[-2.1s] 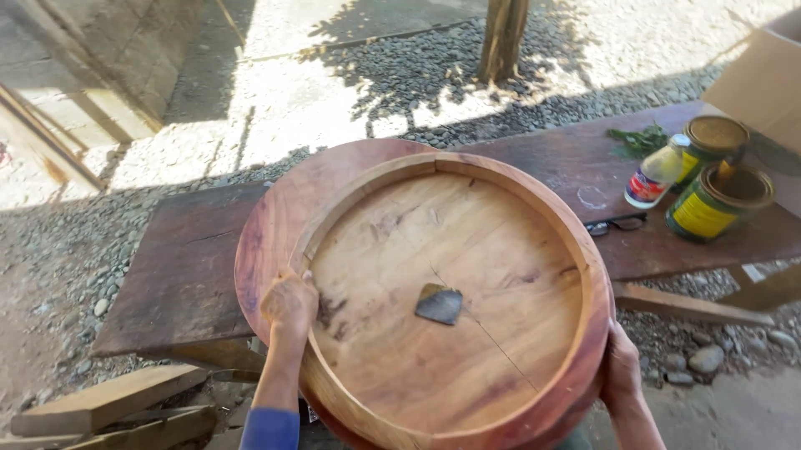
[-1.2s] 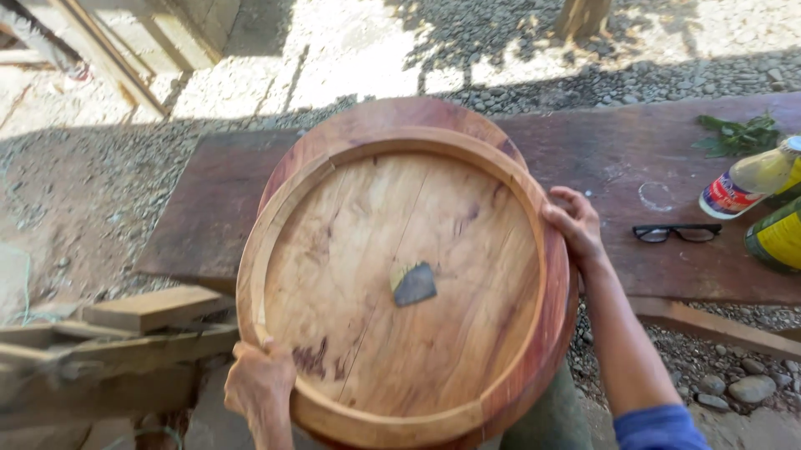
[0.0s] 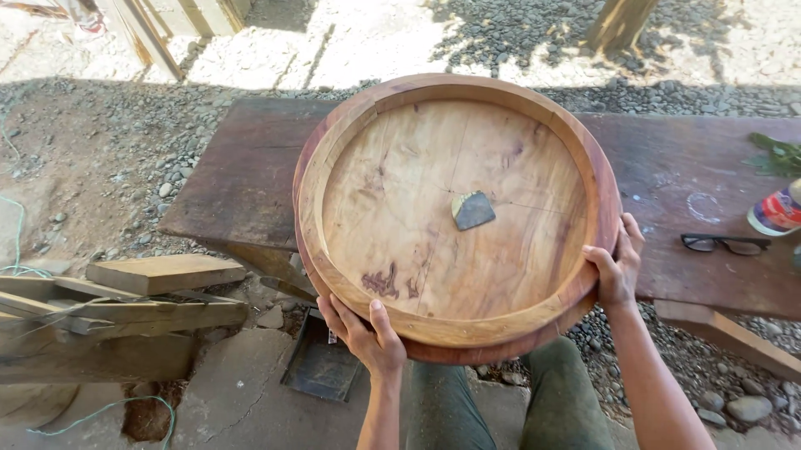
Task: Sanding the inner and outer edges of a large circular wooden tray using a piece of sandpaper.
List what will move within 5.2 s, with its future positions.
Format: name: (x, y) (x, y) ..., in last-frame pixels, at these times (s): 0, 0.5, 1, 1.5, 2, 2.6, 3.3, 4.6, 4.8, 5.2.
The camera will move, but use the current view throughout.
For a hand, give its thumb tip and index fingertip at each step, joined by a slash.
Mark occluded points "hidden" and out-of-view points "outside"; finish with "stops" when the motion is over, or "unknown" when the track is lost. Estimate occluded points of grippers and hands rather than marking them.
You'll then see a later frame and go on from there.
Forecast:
large round wooden tray: (456, 212) (465, 218) (469, 207) (475, 199) (471, 211) (482, 221) (482, 233) (488, 248) stops
small folded piece of sandpaper: (473, 210) (473, 210) (473, 210) (473, 210) (473, 210) (492, 225) (500, 229) (473, 378) (466, 386) (372, 375)
left hand: (376, 306)/(331, 296) (339, 319)/(327, 305) (360, 313)/(344, 307) (306, 315)/(298, 308) (456, 274)/(443, 281) (448, 270)/(443, 268) (451, 275)/(450, 275) (446, 349)/(452, 338) (444, 358)/(448, 345) (383, 350)/(377, 329)
right hand: (590, 253)/(608, 218) (613, 270)/(596, 256) (617, 263)/(591, 265) (624, 253)/(600, 254) (567, 228)/(579, 206) (503, 211)/(503, 197) (491, 231)/(504, 208) (485, 325)/(477, 326) (476, 338)/(466, 338) (493, 332)/(492, 331)

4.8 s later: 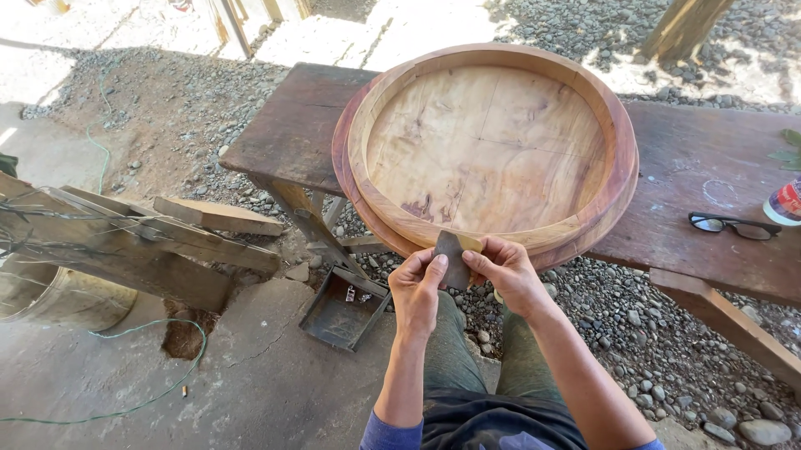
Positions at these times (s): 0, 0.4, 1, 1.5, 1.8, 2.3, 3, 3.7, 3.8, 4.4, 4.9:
large round wooden tray: (484, 153) (484, 153) (490, 141) (492, 135) (492, 139) (476, 139) (466, 136) (487, 134) (491, 142) (497, 149) (492, 149)
small folded piece of sandpaper: (454, 257) (381, 251) (363, 205) (367, 207) (386, 233) (411, 260) (374, 232) (387, 225) (412, 254) (435, 265) (539, 267)
left hand: (442, 257)/(447, 250) (392, 250)/(389, 234) (371, 207)/(365, 195) (375, 202)/(371, 191) (398, 233)/(380, 212) (418, 266)/(401, 247) (373, 227)/(367, 210) (400, 236)/(390, 219) (431, 255)/(422, 238) (450, 276)/(456, 263) (537, 285)/(551, 264)
right hand: (473, 251)/(464, 253) (489, 250)/(488, 251) (502, 222)/(511, 230) (499, 216)/(509, 226) (497, 220)/(509, 230) (498, 220)/(509, 229) (501, 220)/(509, 226) (502, 218)/(510, 229) (501, 220)/(509, 229) (534, 215)/(544, 216) (536, 213)/(545, 214)

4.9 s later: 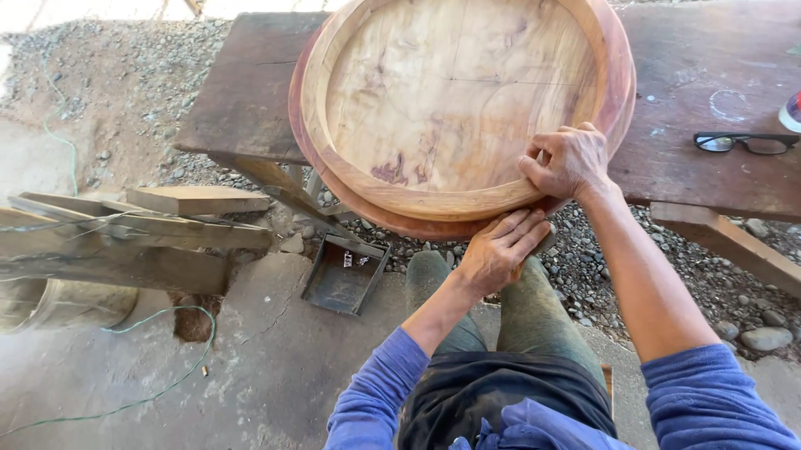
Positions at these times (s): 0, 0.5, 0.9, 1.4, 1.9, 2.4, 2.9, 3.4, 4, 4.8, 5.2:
small folded piece of sandpaper: (531, 222) (388, 237) (467, 236) (477, 232) (480, 233) (382, 206) (352, 188) (318, 132) (343, 168) (433, 196) (470, 197)
left hand: (529, 242)/(543, 218) (401, 244)/(412, 234) (483, 239)/(482, 233) (484, 238)/(489, 227) (488, 243)/(492, 231) (399, 212)/(387, 191) (365, 195)/(352, 172) (325, 138)/(320, 128) (357, 164)/(356, 150) (446, 210)/(450, 187) (478, 206)/(474, 184)

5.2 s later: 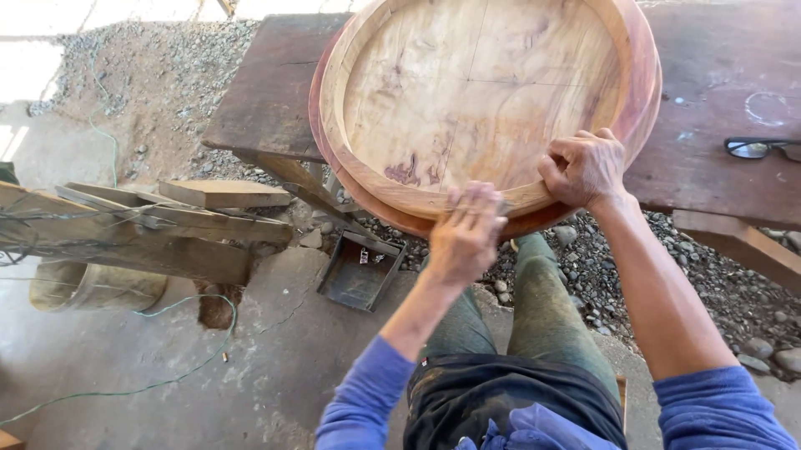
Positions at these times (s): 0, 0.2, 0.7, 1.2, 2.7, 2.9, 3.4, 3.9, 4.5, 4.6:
small folded piece of sandpaper: (486, 202) (376, 187) (366, 169) (372, 168) (401, 195) (369, 186) (350, 174) (346, 152) (361, 169) (424, 196)
left hand: (494, 212)/(490, 189) (398, 190)/(406, 183) (387, 178)/(391, 177) (394, 174)/(399, 184) (412, 207)/(403, 178) (381, 195)/(369, 168) (359, 180)/(349, 160) (351, 158)/(346, 138) (377, 164)/(371, 146) (429, 201)/(427, 178)

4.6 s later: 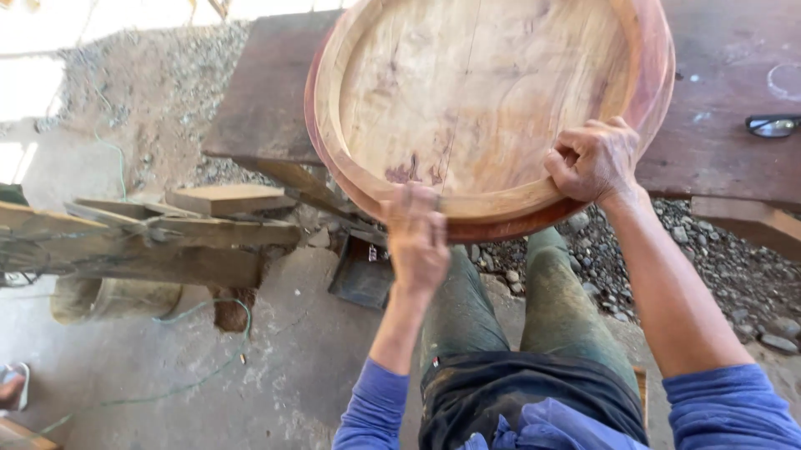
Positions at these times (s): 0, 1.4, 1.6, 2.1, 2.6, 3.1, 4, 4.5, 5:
small folded piece of sandpaper: (421, 200) (422, 208) (494, 199) (392, 195) (383, 183) (393, 182) (427, 203) (442, 211) (383, 192)
left hand: (426, 205)/(423, 180) (439, 215)/(435, 187) (502, 209)/(498, 181) (406, 209)/(401, 180) (402, 190)/(399, 173) (412, 189)/(419, 185) (434, 213)/(436, 196) (447, 221)/(436, 192) (393, 202)/(396, 187)

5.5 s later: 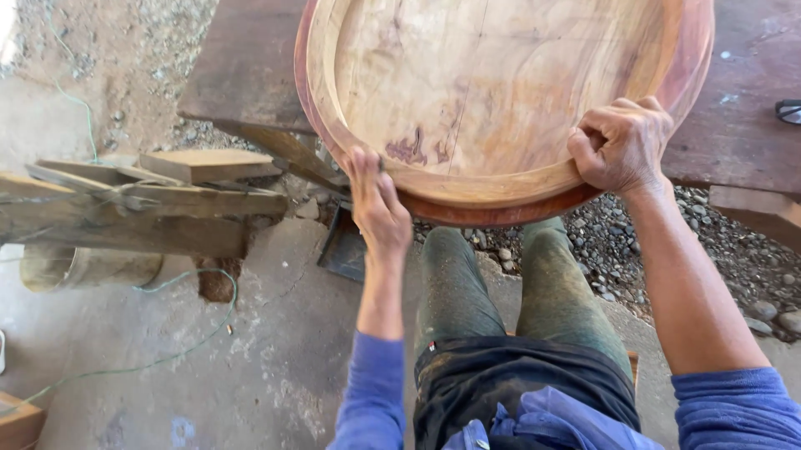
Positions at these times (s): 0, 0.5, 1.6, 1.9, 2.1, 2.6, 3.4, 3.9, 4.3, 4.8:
small folded piece of sandpaper: (373, 165) (438, 190) (334, 280) (356, 254) (381, 236) (387, 174) (420, 175) (336, 123) (434, 181) (377, 163)
left hand: (381, 179)/(369, 151) (443, 207)/(438, 172) (327, 285)/(323, 266) (351, 264)/(349, 245) (375, 235)/(381, 228) (387, 134)/(389, 144) (429, 135)/(426, 159) (339, 75)/(332, 117) (446, 144)/(431, 172) (385, 117)/(376, 154)
right hand: (578, 133)/(587, 143) (587, 133)/(588, 142) (352, 161)/(343, 113) (422, 201)/(432, 155) (500, 190)/(516, 155) (567, 117)/(577, 108) (571, 98)/(582, 98) (572, 91)/(581, 96) (573, 90)/(583, 100) (576, 88)/(583, 91)

